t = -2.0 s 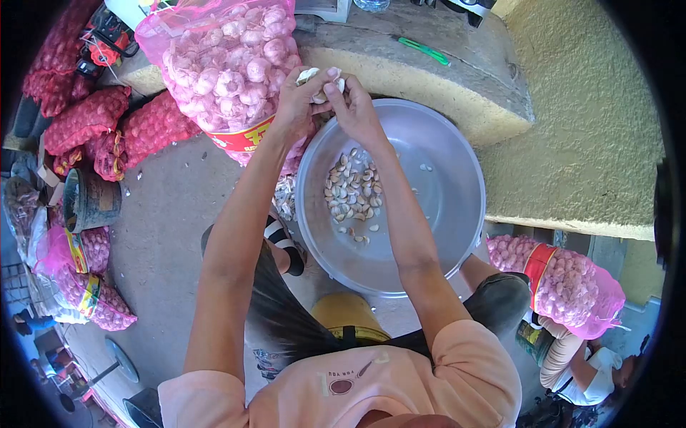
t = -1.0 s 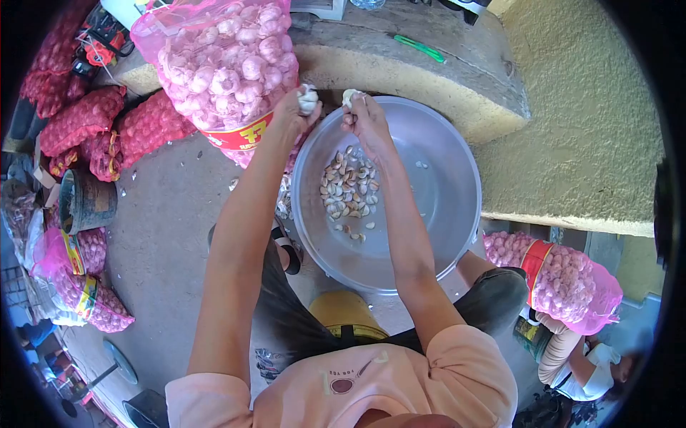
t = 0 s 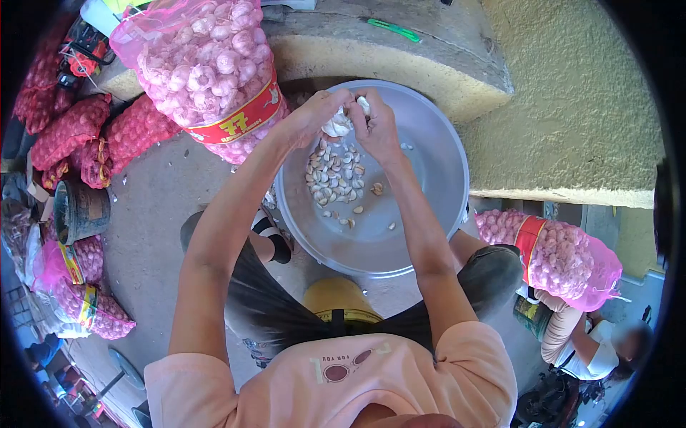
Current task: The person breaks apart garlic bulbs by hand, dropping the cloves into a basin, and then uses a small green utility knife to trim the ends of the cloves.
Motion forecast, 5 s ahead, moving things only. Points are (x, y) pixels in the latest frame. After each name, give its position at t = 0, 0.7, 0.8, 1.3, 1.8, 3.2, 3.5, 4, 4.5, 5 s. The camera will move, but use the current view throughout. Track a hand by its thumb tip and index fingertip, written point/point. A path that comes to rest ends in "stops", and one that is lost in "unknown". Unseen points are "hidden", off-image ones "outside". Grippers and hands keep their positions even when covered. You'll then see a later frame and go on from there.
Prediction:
white garlic bulb: (338, 123) (317, 143) (322, 145) (326, 128) (326, 125) (325, 143) stops
small cluster of garlic cloves: (363, 106) (364, 117) (360, 117) (350, 111) (350, 113) (346, 112) (349, 118) (342, 121) (355, 115) (350, 119)
left hand: (352, 95)/(356, 114) (334, 127)/(336, 121) (341, 126)/(344, 113) (348, 123)/(351, 106) (339, 124)/(346, 105) (345, 123)/(348, 105) (349, 127)/(344, 116) (344, 130)/(338, 119) (348, 118)/(350, 110) (345, 126)/(347, 111)
right hand: (350, 104)/(353, 100) (368, 118)/(360, 109) (363, 121)/(361, 108) (360, 118)/(354, 106) (352, 120)/(346, 108) (351, 116)/(349, 105) (349, 128)/(351, 113) (336, 137)/(345, 113) (352, 123)/(347, 109) (351, 132)/(347, 111)

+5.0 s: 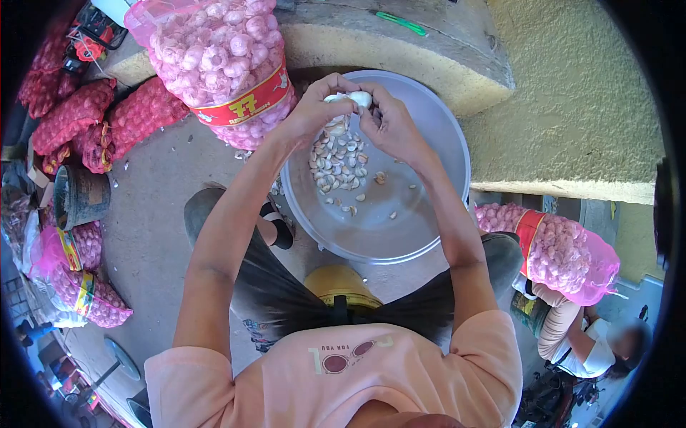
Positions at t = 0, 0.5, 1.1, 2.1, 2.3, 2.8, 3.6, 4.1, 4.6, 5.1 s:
white garlic bulb: (337, 124) (340, 129) (334, 128) (334, 117) (336, 118) (336, 118) (336, 119) (341, 123) (336, 124) (317, 106)
small cluster of garlic cloves: (361, 100) (359, 105) (383, 118) (365, 88) (360, 91) (354, 90) (361, 86) (362, 92) (361, 94) hidden
left hand: (357, 105)/(358, 92) (361, 113)/(355, 104) (355, 114)/(357, 103) (355, 90)/(362, 88) (353, 90)/(356, 90) (347, 93)/(347, 93) (353, 92)/(355, 94) (353, 94)/(353, 103) (352, 94)/(353, 104) (326, 79)/(330, 89)
right hand: (362, 112)/(358, 93) (354, 123)/(356, 102) (386, 123)/(377, 102) (369, 94)/(363, 78) (362, 99)/(358, 85) (360, 90)/(357, 80) (363, 86)/(363, 79) (364, 92)/(363, 85) (369, 92)/(357, 84) (364, 129)/(357, 131)

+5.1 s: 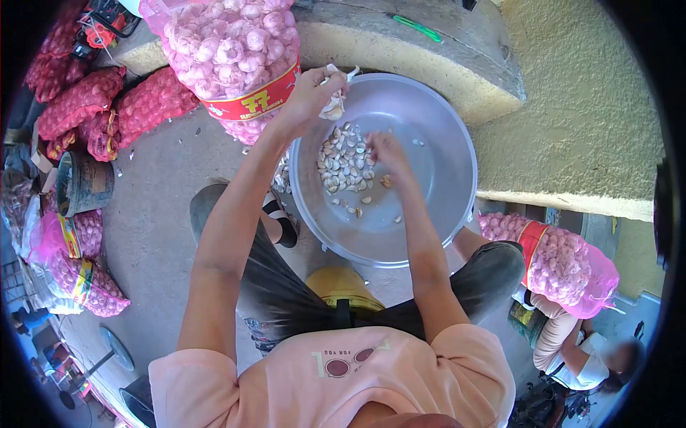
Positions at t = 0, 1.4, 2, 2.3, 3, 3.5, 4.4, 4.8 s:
white garlic bulb: (333, 106) (303, 71) (305, 66) (311, 58) (296, 54) (291, 51) (291, 54) (286, 55)
left hand: (345, 80)/(348, 90) (293, 54)/(299, 55) (293, 48)/(303, 47) (304, 49)/(313, 47) (284, 34)/(295, 46) (286, 34)/(286, 45) (291, 46)/(296, 44) (287, 44)/(293, 39)
right hand: (376, 132)/(369, 133) (309, 63)/(305, 64) (347, 129)/(354, 129) (321, 62)/(323, 51) (304, 55)/(291, 39) (299, 54)/(294, 42) (294, 37)/(291, 41) (321, 16)/(299, 32)

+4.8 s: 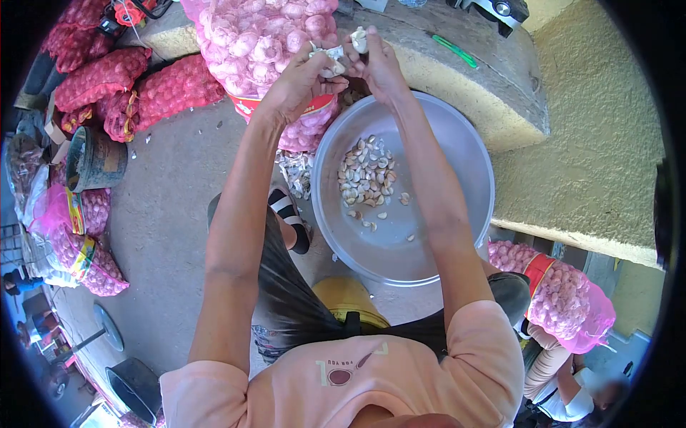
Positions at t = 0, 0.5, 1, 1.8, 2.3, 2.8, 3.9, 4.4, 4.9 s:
white garlic bulb: (331, 64) (322, 76) (335, 82) (343, 75) (318, 59) (363, 103) (320, 103) (298, 97) (293, 95)
left hand: (334, 54)/(340, 49) (340, 49)/(339, 48) (350, 56)/(350, 55) (354, 59)/(353, 59) (331, 61)/(328, 59) (380, 81)/(378, 87) (325, 63)/(333, 68) (294, 59)/(306, 52) (287, 58)/(302, 52)
right hand: (371, 29)/(346, 42) (345, 40)/(339, 48) (380, 26)/(364, 41) (364, 57)/(356, 55) (393, 86)/(378, 81) (384, 92)/(378, 96) (355, 167)/(358, 166) (351, 164)/(358, 161) (367, 130)/(368, 129)

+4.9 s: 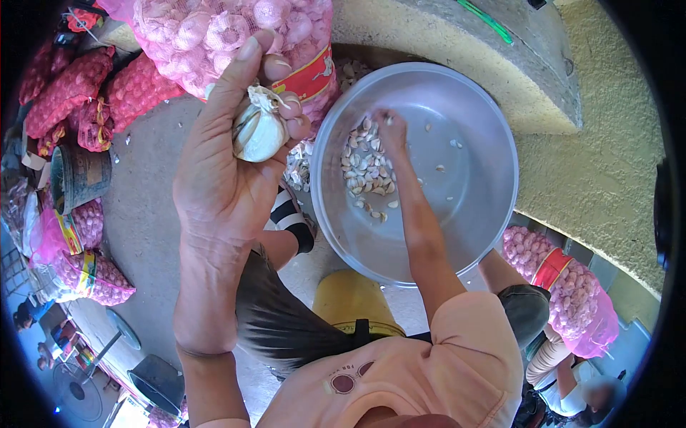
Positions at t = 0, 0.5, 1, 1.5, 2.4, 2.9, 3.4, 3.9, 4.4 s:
white garlic bulb: (260, 127) (259, 125) (264, 122) (260, 119) (273, 120) (278, 117) (336, 133) (399, 141) (411, 149)
left hand: (236, 60)/(267, 39) (237, 62)/(266, 39) (244, 57)/(275, 30) (242, 61)/(272, 33) (259, 60)/(284, 32) (259, 56)/(289, 37) (367, 84)/(360, 83) (430, 144)/(419, 129) (435, 143)/(434, 129)
right hand: (374, 112)/(376, 111) (395, 69)/(398, 64) (392, 126)/(393, 118) (364, 59)/(366, 53) (448, 144)/(453, 140) (379, 51)/(380, 48) (414, 81)/(396, 74) (437, 132)/(429, 122) (480, 133)/(458, 129)

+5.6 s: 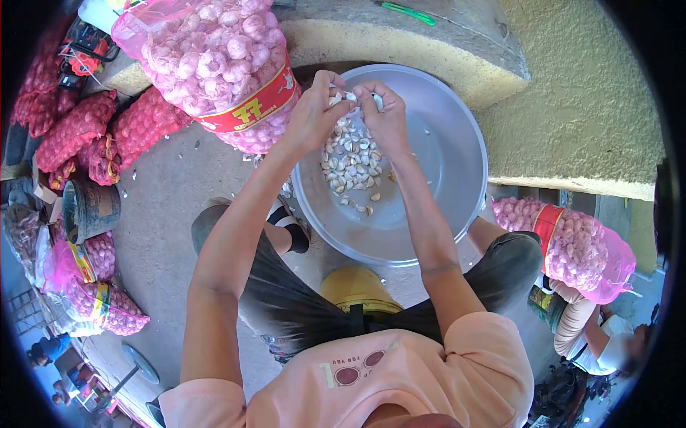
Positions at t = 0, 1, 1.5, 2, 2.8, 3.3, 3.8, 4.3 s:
white garlic bulb: (342, 103) (335, 111) (298, 93) (312, 101) (331, 100) (329, 108) (323, 90) (289, 62)
left hand: (350, 104)/(338, 86) (344, 123)/(332, 115) (313, 74)/(310, 80) (324, 86)/(320, 75) (341, 83)/(343, 81) (337, 76)/(335, 86) (319, 70)/(324, 71) (294, 59)/(308, 69)
right hand: (355, 93)/(353, 96) (349, 80)/(346, 84) (317, 80)/(320, 71) (336, 80)/(329, 75) (358, 72)/(350, 75) (355, 77)/(350, 82) (354, 112)/(347, 114) (300, 56)/(303, 59)

